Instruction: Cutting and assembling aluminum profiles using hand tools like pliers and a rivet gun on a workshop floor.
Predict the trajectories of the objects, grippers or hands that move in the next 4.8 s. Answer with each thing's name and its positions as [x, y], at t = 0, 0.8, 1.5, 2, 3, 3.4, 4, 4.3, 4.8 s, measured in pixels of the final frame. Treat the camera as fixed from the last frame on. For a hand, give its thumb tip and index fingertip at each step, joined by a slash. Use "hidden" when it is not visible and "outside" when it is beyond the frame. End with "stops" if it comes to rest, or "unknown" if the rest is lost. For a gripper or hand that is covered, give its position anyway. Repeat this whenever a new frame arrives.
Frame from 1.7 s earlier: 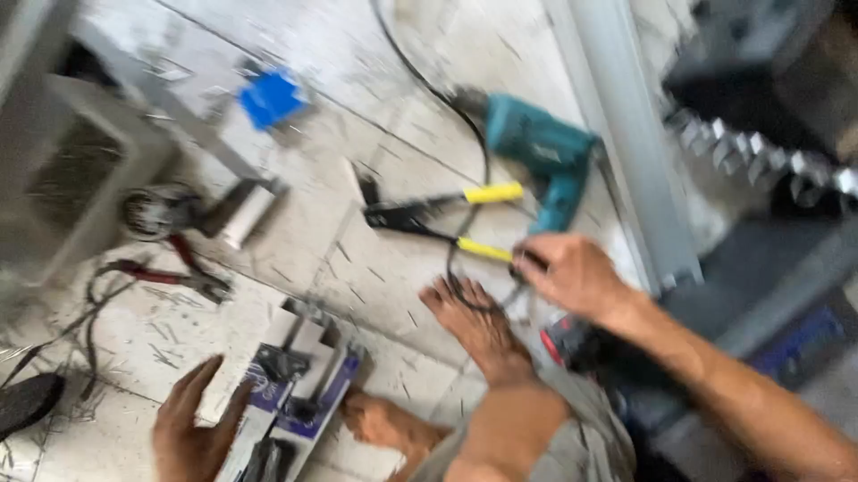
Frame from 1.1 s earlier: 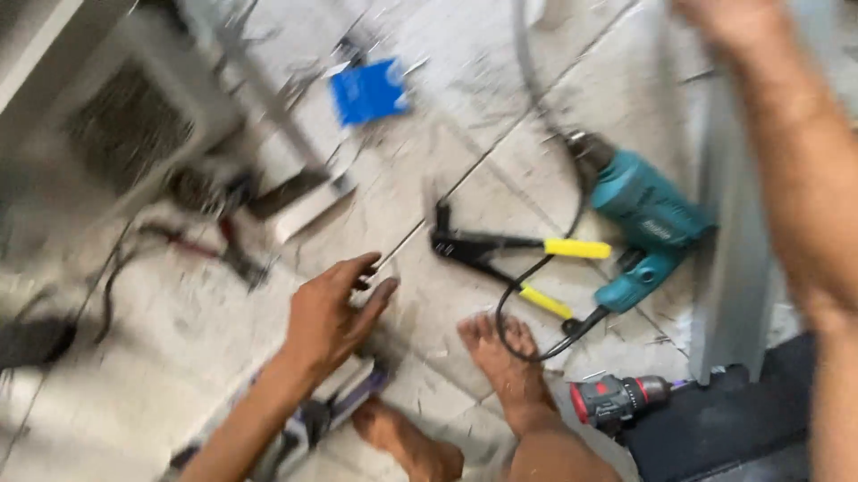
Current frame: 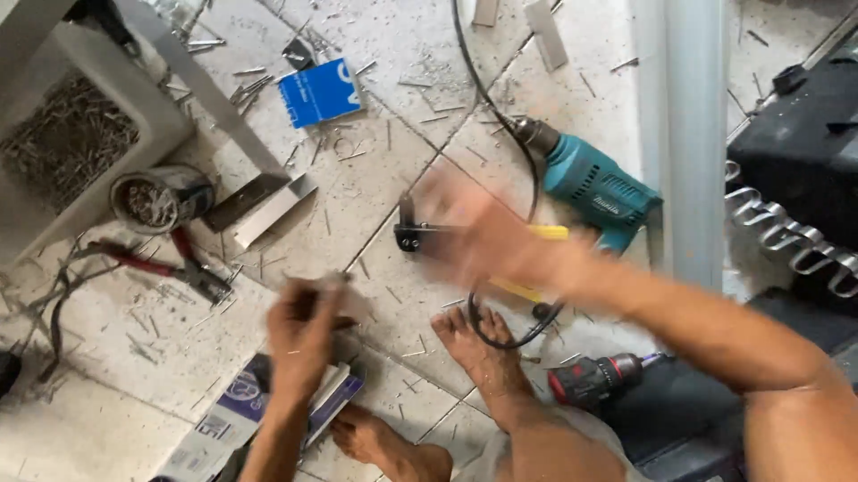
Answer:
long aluminum channel profile: [681, 134] [681, 134] [689, 84] [737, 41] [634, 113] [485, 115] outside [668, 18] [126, 285]
small aluminum angle piece: [528, 131] [487, 276] [709, 283] [740, 275] [738, 413] [690, 396] [665, 350] [651, 324] [682, 313]
small aluminum angle piece: [342, 297] [415, 352] [411, 340] [364, 287] hidden hidden hidden hidden hidden
left hand: [338, 291]/[337, 292] [433, 350]/[431, 321] [429, 342]/[433, 322] [396, 284]/[387, 251] [698, 305]/[723, 273] [711, 424]/[659, 338] outside outside/[784, 408] [532, 420]/[491, 326]
right hand: [424, 268]/[407, 231] [493, 294]/[478, 255] [453, 316]/[462, 307] [684, 280]/[739, 281] [682, 459]/[712, 388] [655, 458]/[666, 367] [620, 389]/[626, 314] [611, 367]/[621, 296] [630, 353]/[647, 274]

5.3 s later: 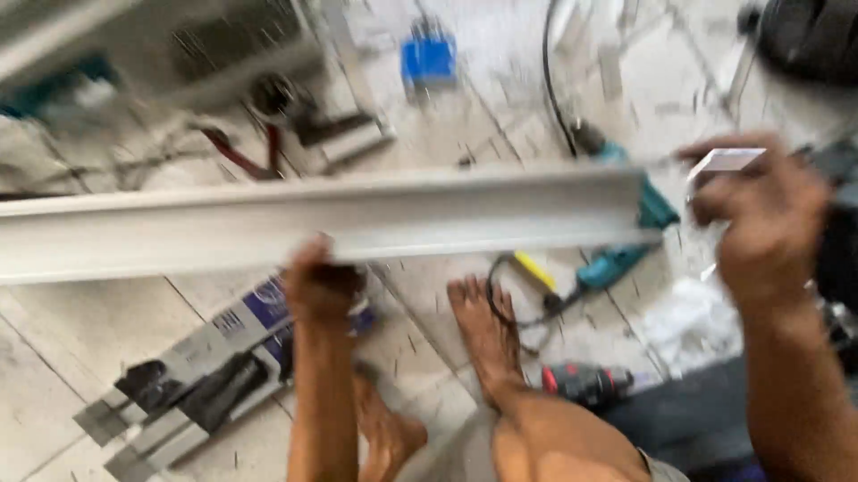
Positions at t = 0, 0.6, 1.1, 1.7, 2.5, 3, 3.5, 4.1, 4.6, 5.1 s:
long aluminum channel profile: [295, 225] [302, 234] [302, 228] [294, 248] [297, 233] [281, 229] [289, 231] [285, 229] [278, 260] [257, 270]
small aluminum angle piece: [727, 163] [601, 167] [562, 181] [549, 178] [535, 233] [535, 233] [535, 233] [535, 233] hidden hidden
small aluminum angle piece: [610, 72] [610, 72] [610, 72] [610, 72] [600, 64] [578, 101] [543, 149] [546, 136] [540, 174] [511, 164]
left hand: [319, 257]/[320, 257] [278, 254]/[283, 208] [284, 247]/[280, 197] [272, 266]/[273, 236] [286, 236]/[288, 225] [293, 229]/[295, 228] [298, 227]/[298, 228] [300, 234]/[293, 234] [284, 246]/[278, 245] [268, 258]/[269, 253]
right hand: [702, 195]/[690, 166] [595, 165]/[613, 151] [560, 180]/[568, 165] [551, 162]/[556, 155] [618, 87]/[626, 79] [575, 114]/[581, 108] [540, 158]/[564, 177] [553, 145]/[558, 145] [552, 162]/[556, 159] [516, 162]/[514, 160]

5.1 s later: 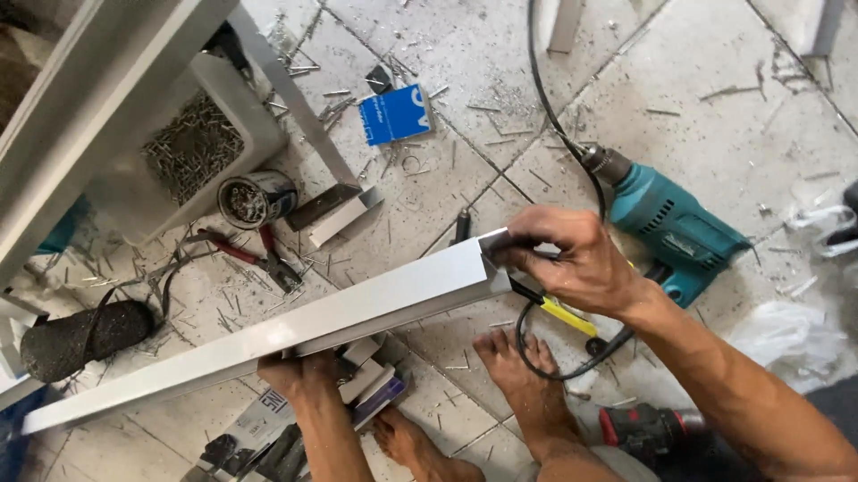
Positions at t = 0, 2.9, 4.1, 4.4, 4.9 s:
long aluminum channel profile: [282, 337] [340, 257] [250, 298] stops
orange-handled tin snips: hidden [498, 20] outside outside outside
small aluminum angle piece: [493, 242] hidden hidden hidden outside
left hand: [286, 328]/[292, 314] [418, 309]/[413, 293] outside outside outside
right hand: [497, 244]/[492, 247] [553, 42]/[543, 16] outside outside outside

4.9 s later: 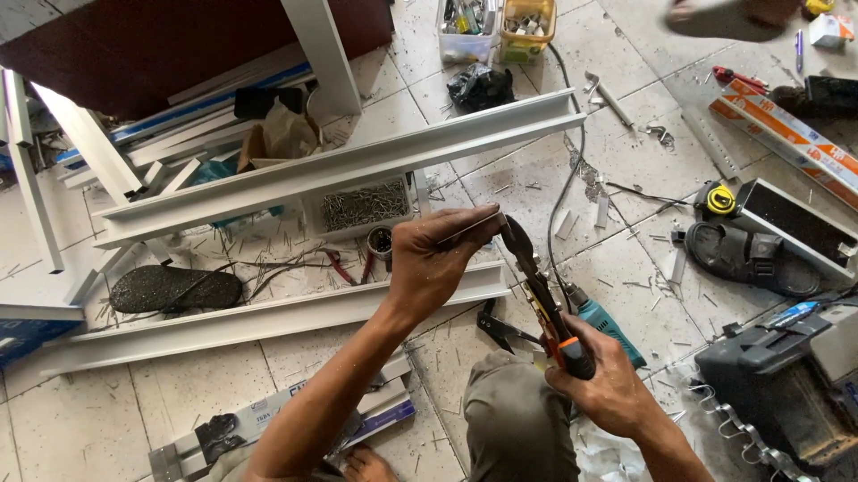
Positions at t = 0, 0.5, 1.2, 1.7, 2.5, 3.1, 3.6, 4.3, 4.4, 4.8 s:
small aluminum angle piece: [476, 225] [477, 225] [479, 226] [491, 237] [499, 239] [491, 231] [497, 234] [503, 240] stops
left hand: [491, 234]/[493, 213] [495, 234]/[495, 213] [494, 234]/[496, 214] [504, 243]/[509, 219] [519, 245]/[520, 231] [518, 231]/[516, 229] [526, 233]/[519, 237] [526, 238]/[523, 241] [525, 236]/[520, 238] [536, 241]/[533, 243]
right hand: [546, 376]/[543, 337] [543, 383]/[535, 335] [548, 375]/[543, 344] [534, 361]/[543, 353] [557, 353]/[557, 339] [553, 346]/[565, 320] [571, 343]/[580, 320] [570, 348]/[575, 319] [570, 344]/[575, 317] [563, 343]/[571, 309]

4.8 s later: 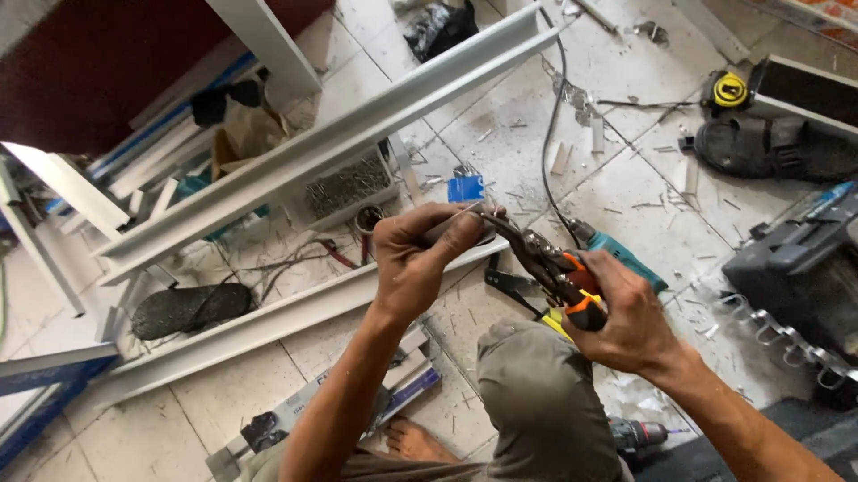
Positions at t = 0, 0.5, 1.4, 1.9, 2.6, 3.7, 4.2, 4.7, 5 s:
orange-handled tin snips: [552, 270] [549, 269] [559, 283] [605, 306] [624, 329] [601, 304] [701, 318] [666, 300] [666, 300]
small aluminum angle piece: [459, 218] [445, 223] [471, 228] [487, 242] [493, 240] [477, 253] [450, 258] [507, 280] [504, 253]
left hand: [491, 216]/[489, 217] [464, 217]/[471, 213] [497, 225]/[498, 226] [495, 252]/[501, 230] [499, 251]/[506, 244] [496, 259]/[504, 253] [468, 257]/[473, 253] [518, 289]/[524, 279] [511, 269]/[503, 259]
right hand: [558, 304]/[559, 266] [552, 303]/[555, 271] [549, 324]/[559, 312] [585, 355]/[607, 308] [604, 392]/[629, 326] [603, 350]/[623, 329] [677, 357]/[721, 357] [574, 314]/[579, 292] [505, 258]/[510, 263]

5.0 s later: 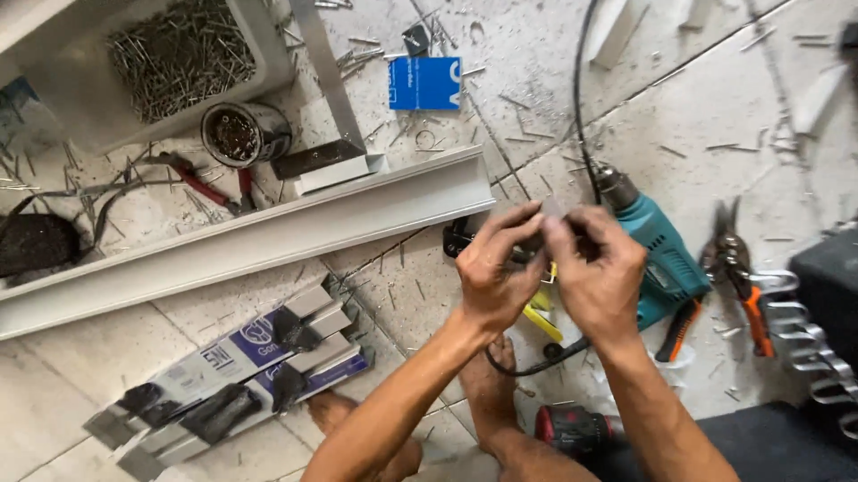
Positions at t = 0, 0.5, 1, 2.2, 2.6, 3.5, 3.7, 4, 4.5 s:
long aluminum channel profile: [241, 244] [280, 253] [282, 254] [271, 245] stops
orange-handled tin snips: [728, 274] [728, 274] [728, 274] [728, 274] [797, 264] [600, 307] [598, 306] [597, 305] [588, 305]
small aluminum angle piece: [551, 217] [506, 167] [498, 169] [521, 156] stops
small aluminum angle piece: hidden hidden hidden [464, 256] [498, 273] [454, 272] [458, 268] stops
left hand: [553, 235]/[546, 221] [449, 176]/[457, 138] [439, 179]/[458, 161] [469, 264]/[475, 232] [498, 285]/[504, 251] [466, 275]/[472, 252] [467, 270]/[471, 250] stops
right hand: [549, 215]/[554, 223] [515, 156]/[510, 162] [498, 171]/[494, 177] [608, 322]/[635, 292] [731, 327]/outside [618, 396]/[599, 326] [618, 397]/[595, 314] [620, 396]/[603, 323] [607, 383]/[585, 315]

